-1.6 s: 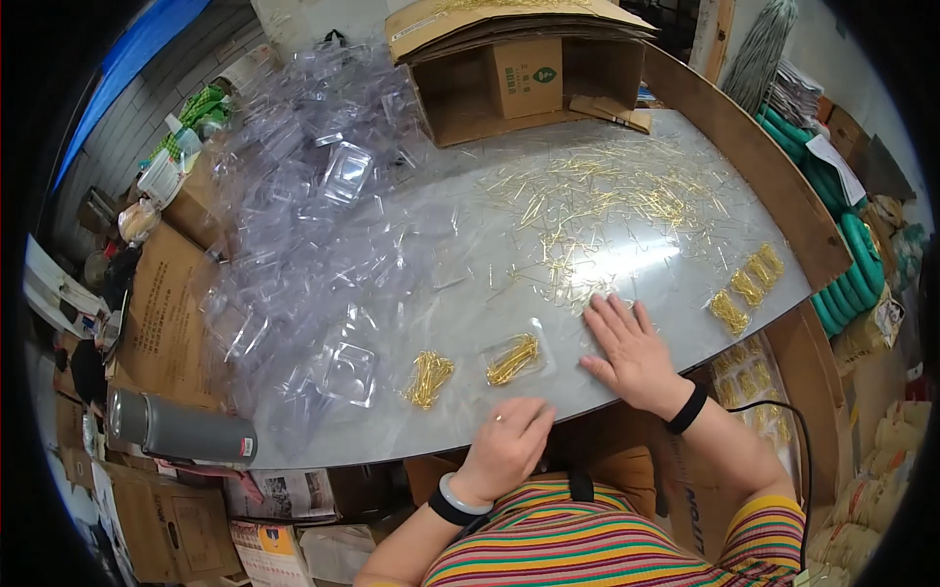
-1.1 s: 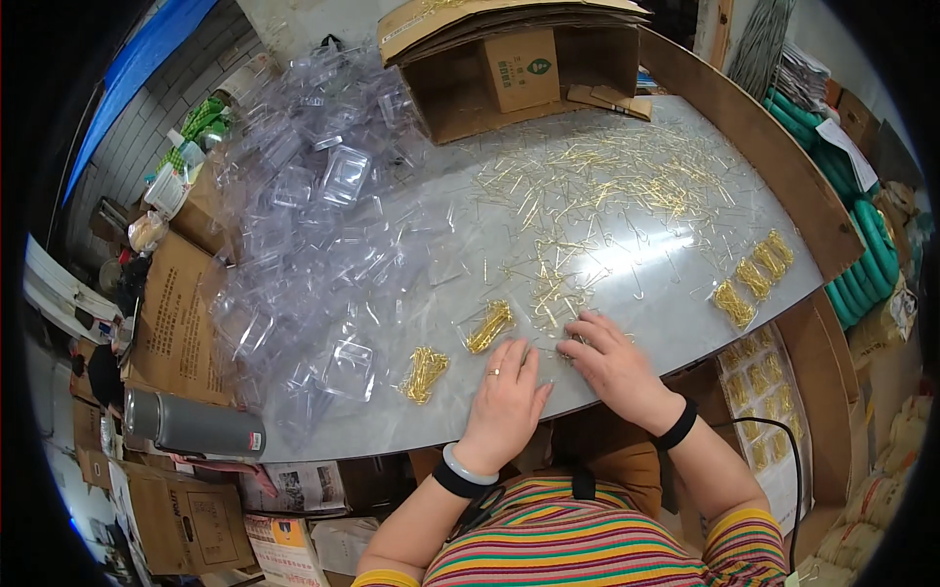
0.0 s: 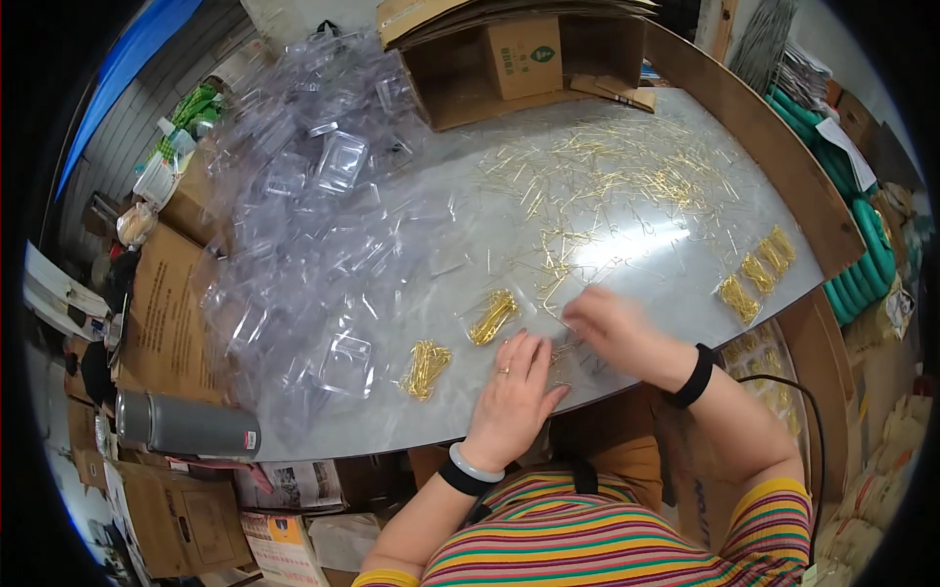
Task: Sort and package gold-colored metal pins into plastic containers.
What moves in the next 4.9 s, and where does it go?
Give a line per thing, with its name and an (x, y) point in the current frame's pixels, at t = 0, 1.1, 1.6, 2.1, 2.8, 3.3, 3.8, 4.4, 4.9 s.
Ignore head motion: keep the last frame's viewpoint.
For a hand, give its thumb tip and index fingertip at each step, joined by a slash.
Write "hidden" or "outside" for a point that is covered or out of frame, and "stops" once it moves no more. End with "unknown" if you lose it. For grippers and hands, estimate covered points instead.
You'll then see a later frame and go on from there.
bunch of gold pins: (560, 352) (546, 374) (510, 378) (549, 387) (540, 385) (531, 394) (526, 390) stops
left hand: (559, 391)/(548, 344) (555, 401)/(541, 344) (510, 401)/(485, 350) (542, 407)/(537, 353) (533, 408)/(525, 360) (518, 406)/(525, 372) (526, 405)/(512, 362) (453, 428)/(446, 419) (482, 425)/(474, 407)
right hand: (578, 331)/(576, 319) (560, 397)/(555, 343) (556, 394)/(531, 372) (562, 402)/(548, 347) (566, 399)/(556, 356) (547, 410)/(535, 364) (551, 403)/(536, 370) (545, 405)/(535, 373) (544, 408)/(534, 371)

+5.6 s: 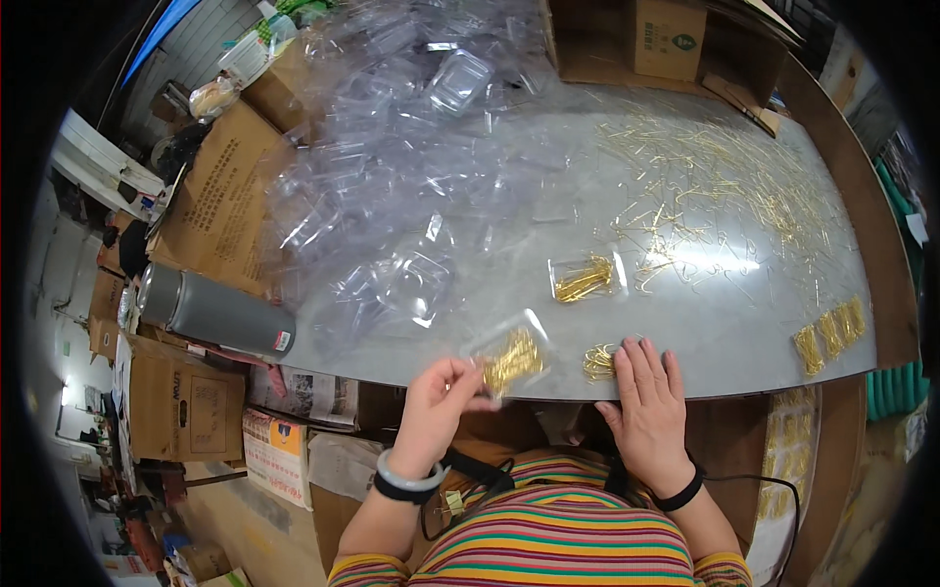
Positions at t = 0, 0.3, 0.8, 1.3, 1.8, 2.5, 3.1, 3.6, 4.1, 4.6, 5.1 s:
clear plastic tray of gold pins: (513, 360) (560, 446) (569, 439) (579, 371) (587, 377) (590, 373) (594, 374) (592, 372) (583, 370) (583, 359) (556, 333)
bunch of gold pins: (602, 362) (598, 364) (574, 434) hidden hidden hidden hidden hidden hidden hidden hidden
left hand: (479, 372)/(484, 380) (529, 439)/(530, 447) (548, 436)/(551, 441) (559, 371)/(554, 368) (580, 386)/(576, 350) (594, 399)/(578, 335) (600, 406)/(591, 345) (598, 421)/(583, 340) (586, 420)/(579, 339) (569, 392)/(578, 340) (556, 381)/(558, 325)
right hand: (602, 408)/(620, 352) (598, 412)/(613, 355) (580, 462)/(583, 418) (574, 403)/(591, 355) (582, 410)/(592, 368) (619, 386)/(630, 332) (613, 383)/(611, 344) (601, 406)/(609, 351) (600, 398)/(600, 350) (653, 317)/(661, 266) (623, 390)/(639, 332)

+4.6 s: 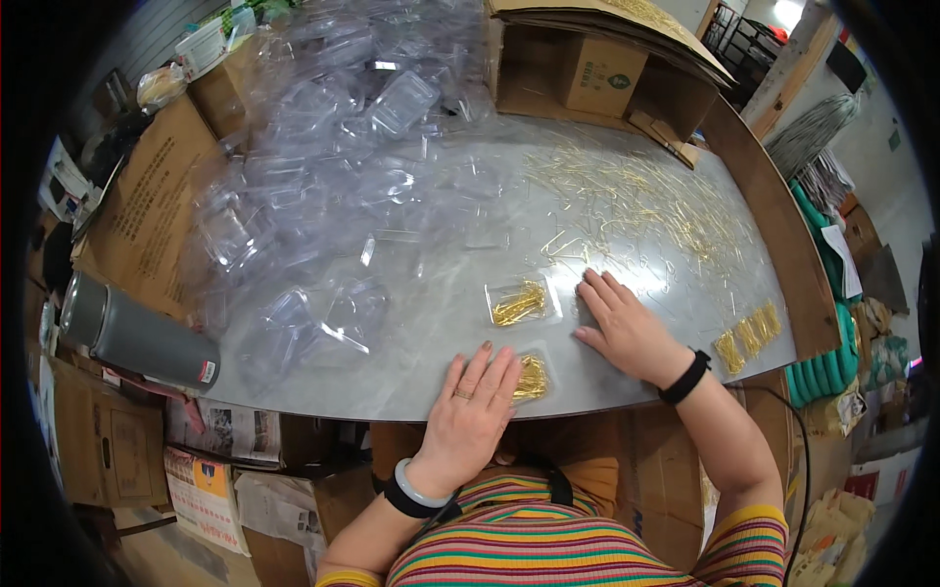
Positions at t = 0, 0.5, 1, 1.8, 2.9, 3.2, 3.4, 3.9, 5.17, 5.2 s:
clear plastic tray of gold pins: (521, 379) (495, 356) (461, 346) (452, 347) stops
bunch of gold pins: hidden (591, 331) (585, 346) (576, 351) (569, 358) (561, 363) (564, 366) (569, 371) stops
left hand: (507, 412)/(514, 362) (494, 402)/(495, 348) (450, 384)/(457, 332) (540, 394)/(542, 349) (551, 390)/(549, 339) (550, 392)/(548, 331) (551, 390)/(556, 333) (560, 396)/(564, 345) (550, 395)/(563, 347) (550, 394)/(563, 344)
right hand: (581, 336)/(585, 289) (559, 405)/(570, 350) (562, 373)/(576, 330) (577, 383)/(589, 347) (583, 373)/(575, 340) (599, 364)/(576, 343) (591, 352)/(576, 334) (610, 354)/(623, 337) (581, 391)/(590, 353) (580, 391)/(589, 351)

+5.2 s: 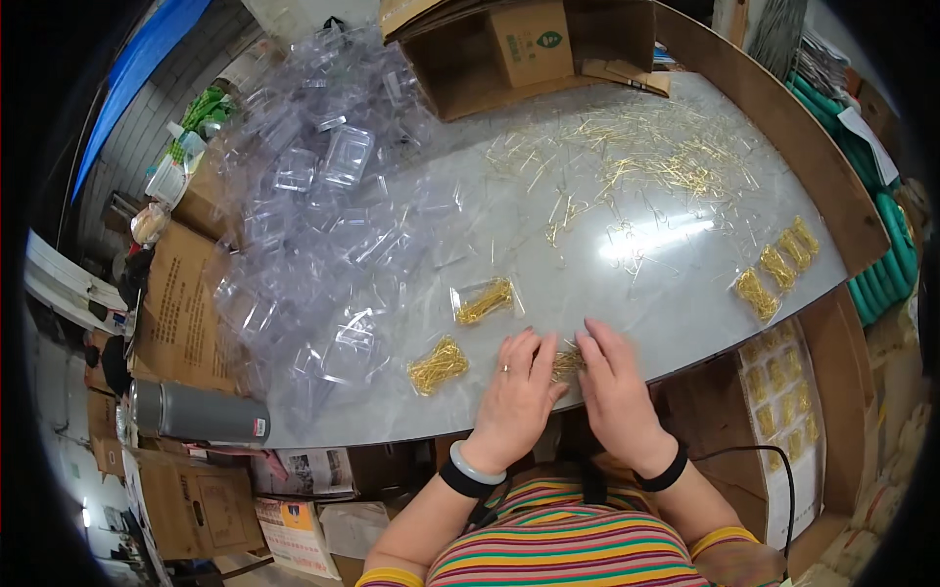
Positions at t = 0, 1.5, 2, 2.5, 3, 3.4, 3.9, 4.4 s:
bunch of gold pins: (567, 358) (529, 364) (538, 368) (556, 352) (567, 358) (558, 362) (543, 374) (561, 360)
left hand: (557, 386)/(550, 333) (533, 383)/(510, 352) (529, 405)/(519, 344) (550, 378)/(537, 339) (554, 387)/(553, 347) (541, 392)/(545, 352) (532, 383)/(533, 357) (470, 361)/(459, 331)
right hand: (581, 378)/(575, 336) (550, 378)/(547, 346) (568, 380)/(555, 345) (583, 383)/(569, 322) (596, 380)/(588, 331) (565, 387)/(567, 329) (556, 384)/(546, 358) (582, 367)/(576, 348)

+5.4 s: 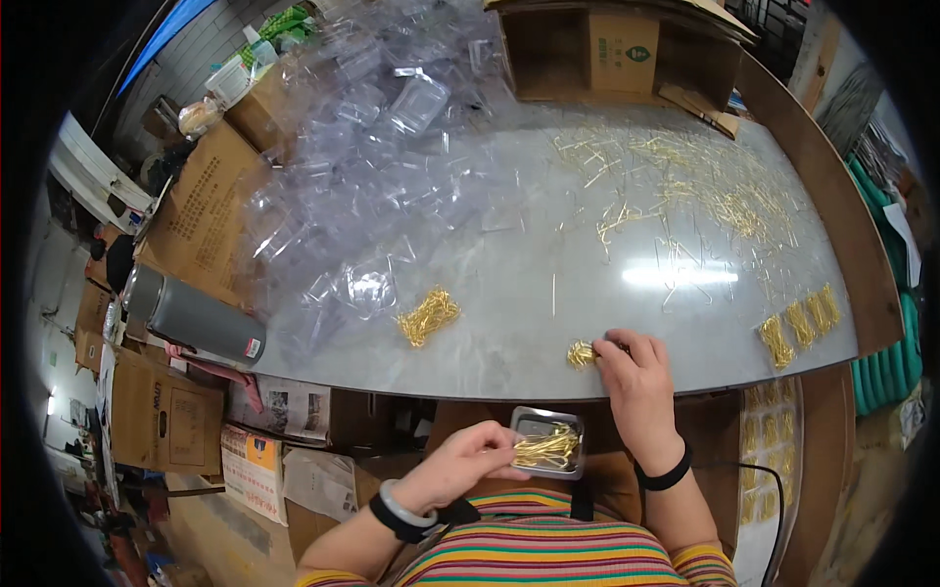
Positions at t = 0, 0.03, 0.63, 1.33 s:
clear plastic tray of gold pins: (546, 443) (549, 444) (552, 433) (559, 375)
bunch of gold pins: (585, 354) (580, 354) (557, 426) hidden
left hand: (506, 439)/(509, 439) (516, 444)/(517, 445) (534, 444)/(533, 445) (551, 382)/(538, 325)
right hand: (603, 365)/(602, 345) (601, 366)/(599, 347) (574, 430)/(569, 411) (580, 373)/(572, 345)

